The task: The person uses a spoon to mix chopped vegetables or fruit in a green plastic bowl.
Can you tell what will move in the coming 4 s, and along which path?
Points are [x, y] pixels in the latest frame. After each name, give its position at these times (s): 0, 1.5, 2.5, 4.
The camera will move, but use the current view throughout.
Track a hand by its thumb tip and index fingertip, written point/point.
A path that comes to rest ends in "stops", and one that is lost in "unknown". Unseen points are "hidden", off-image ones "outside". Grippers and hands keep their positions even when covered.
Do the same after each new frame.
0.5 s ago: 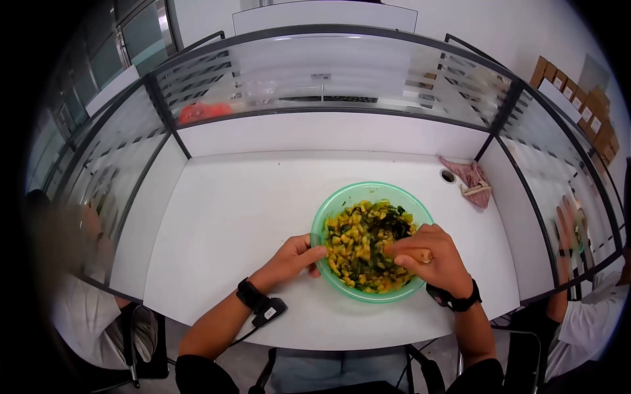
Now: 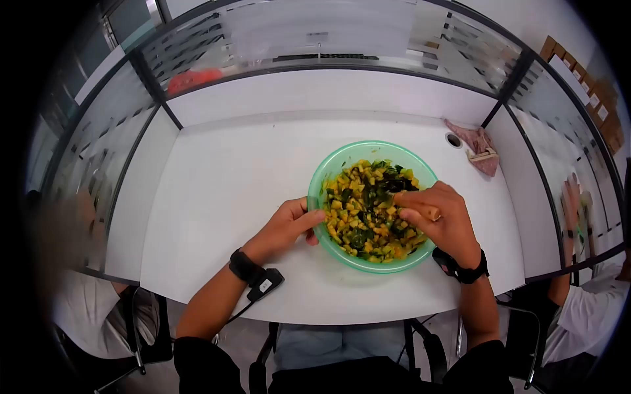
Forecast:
wooden spoon: [407, 202] [412, 213] [416, 199] [431, 199]
right hand: [411, 207]/[411, 194] [414, 212]/[413, 212] [413, 202]/[414, 196] [429, 193]/[432, 196]

